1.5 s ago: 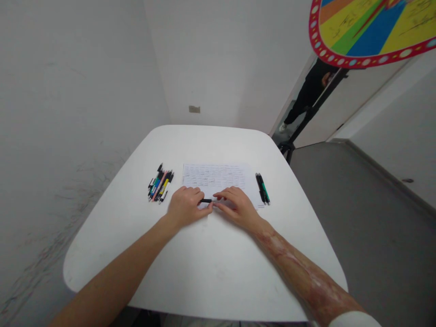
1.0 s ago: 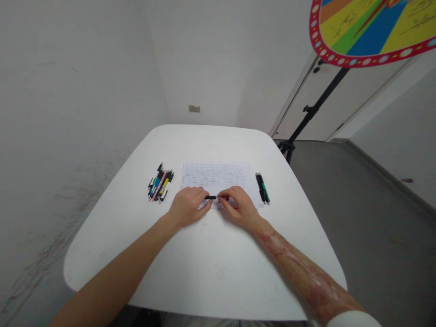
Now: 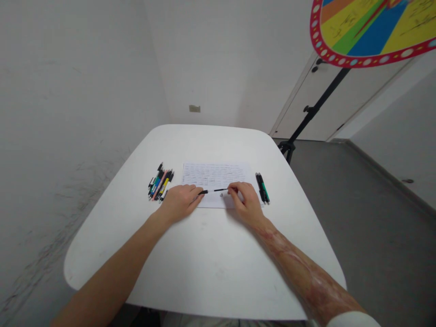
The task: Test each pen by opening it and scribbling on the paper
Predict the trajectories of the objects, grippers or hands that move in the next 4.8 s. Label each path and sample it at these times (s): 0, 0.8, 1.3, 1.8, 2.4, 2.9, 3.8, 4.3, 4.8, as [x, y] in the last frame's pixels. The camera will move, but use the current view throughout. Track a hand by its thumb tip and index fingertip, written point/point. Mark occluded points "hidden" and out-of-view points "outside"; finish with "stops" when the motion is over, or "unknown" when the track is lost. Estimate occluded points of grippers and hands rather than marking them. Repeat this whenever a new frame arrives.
black click pen: [201, 193] [188, 186] stops
thin black ink refill: [224, 189] [227, 187] [222, 186] [203, 194] [201, 192] [196, 189] [195, 195] [198, 191] [201, 187]
left hand: [203, 195]/[202, 194] [191, 184]/[186, 192] [201, 192]/[198, 195] [202, 202]/[196, 208] [203, 204]/[197, 209] [202, 203]/[197, 205] [181, 183]/[184, 181] [201, 194]/[193, 195] [201, 190]/[196, 190]
right hand: [231, 190]/[227, 192] [234, 187]/[232, 191] [232, 188]/[229, 186] [220, 195]/[215, 195] [216, 198]/[215, 201] [215, 200]/[213, 202] [237, 184]/[234, 184] [218, 195]/[218, 193] [213, 191]/[213, 192]

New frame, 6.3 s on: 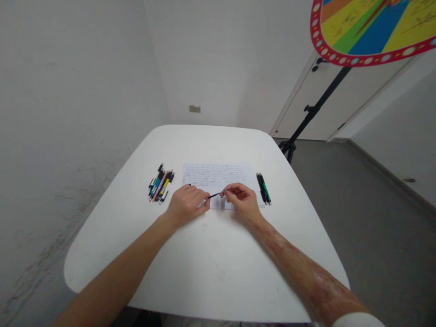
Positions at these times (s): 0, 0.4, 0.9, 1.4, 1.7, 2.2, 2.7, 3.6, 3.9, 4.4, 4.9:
black click pen: hidden hidden [187, 199] [197, 193] [199, 193] [201, 192] [206, 194] [205, 193] [205, 193] [206, 193] [209, 195]
thin black ink refill: [211, 197] [211, 198] [226, 187] [237, 181] [236, 182] [236, 182] hidden hidden hidden hidden hidden
left hand: [209, 197]/[208, 199] [210, 198]/[210, 199] [196, 192]/[185, 195] [200, 193]/[197, 193] [201, 193]/[199, 193] [202, 193]/[200, 193] [205, 197]/[205, 195] [206, 196]/[204, 194] [205, 195]/[203, 193] [206, 196]/[204, 194] [208, 198]/[206, 196]
right hand: [223, 192]/[223, 192] [218, 196]/[218, 194] [226, 187]/[226, 186] [240, 179]/[238, 180] [239, 180]/[237, 181] [238, 180]/[237, 181] [219, 196]/[217, 192] [226, 192]/[224, 191] [225, 195]/[223, 196] [225, 192]/[223, 192] [224, 193]/[223, 196]

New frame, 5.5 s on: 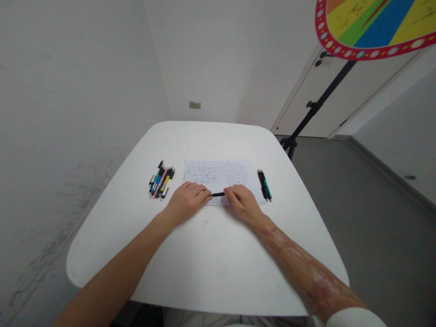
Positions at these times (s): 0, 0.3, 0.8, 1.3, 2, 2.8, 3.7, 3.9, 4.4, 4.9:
black click pen: [213, 194] [213, 195] [213, 194] [216, 187] [254, 178] [245, 173] [243, 172] [243, 172] [238, 173] [219, 179]
left hand: [211, 197]/[210, 195] [211, 198]/[210, 195] [211, 197]/[210, 195] [205, 191]/[205, 188] [212, 214]/[216, 203] [211, 215]/[218, 203] [199, 206]/[205, 204] [198, 207]/[204, 204] stops
right hand: [225, 190]/[231, 202] [225, 191]/[232, 204] [225, 190]/[232, 203] [230, 185]/[224, 183] [261, 162]/[254, 182] [258, 161]/[253, 175] [255, 158]/[250, 174] [255, 158]/[249, 174] [237, 155]/[241, 170] [208, 176]/[208, 178]

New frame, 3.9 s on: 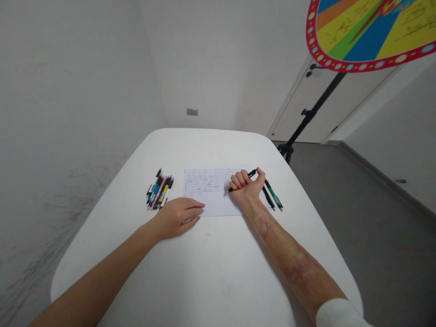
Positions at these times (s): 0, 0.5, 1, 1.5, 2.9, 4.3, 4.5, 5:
black click pen: [243, 180] [238, 181] [220, 188] [219, 191] [222, 191] [223, 190] [223, 190] [232, 191]
right hand: [255, 166]/[250, 182] [237, 163]/[241, 179] [208, 185]/[208, 187] [208, 189]/[211, 194] [210, 189]/[215, 194] [212, 188]/[217, 193] [211, 186]/[213, 190] [228, 196]/[220, 182]

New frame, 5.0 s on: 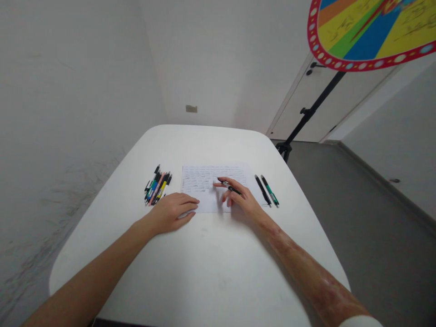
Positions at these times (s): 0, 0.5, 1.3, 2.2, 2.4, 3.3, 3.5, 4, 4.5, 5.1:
black click pen: [230, 187] [262, 181] [270, 187] [275, 189] stops
white pen with black grip: hidden hidden hidden [175, 187] [199, 193] [212, 197] stops
small pen tip cone: hidden hidden hidden [186, 173] [213, 187] hidden hidden hidden hidden hidden
left hand: [194, 212]/[199, 210] [194, 212]/[198, 210] [183, 193]/[180, 194] [176, 188]/[173, 190] [196, 196]/[193, 196] [210, 201]/[207, 199] stops
right hand: [226, 193]/[218, 179] [260, 197]/[255, 171] [271, 187]/[267, 179] [279, 184]/[277, 177] [250, 187]/[247, 187] [227, 191]/[230, 202] [226, 192]/[230, 203] [226, 195]/[229, 204] [226, 193]/[233, 204] [225, 195]/[229, 204]

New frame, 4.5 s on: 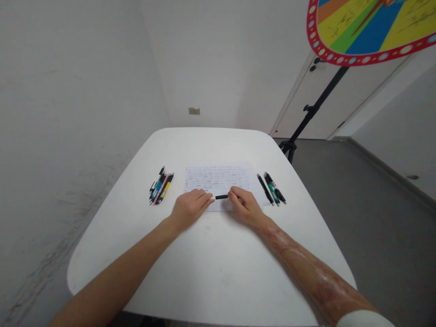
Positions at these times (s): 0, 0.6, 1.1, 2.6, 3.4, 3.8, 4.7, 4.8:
white pen with black grip: [214, 198] [214, 198] [212, 197] [208, 200] [202, 197] stops
left hand: [212, 200]/[212, 198] [213, 201]/[211, 200] [212, 202]/[210, 194] [212, 201]/[209, 197] [206, 196]/[204, 197] [204, 194]/[199, 200] stops
right hand: [228, 192]/[235, 203] [227, 194]/[231, 203] [227, 194]/[224, 194] [224, 196]/[222, 195] [230, 191]/[227, 192] [231, 192]/[224, 190] [231, 196]/[229, 195] [231, 196]/[229, 195]

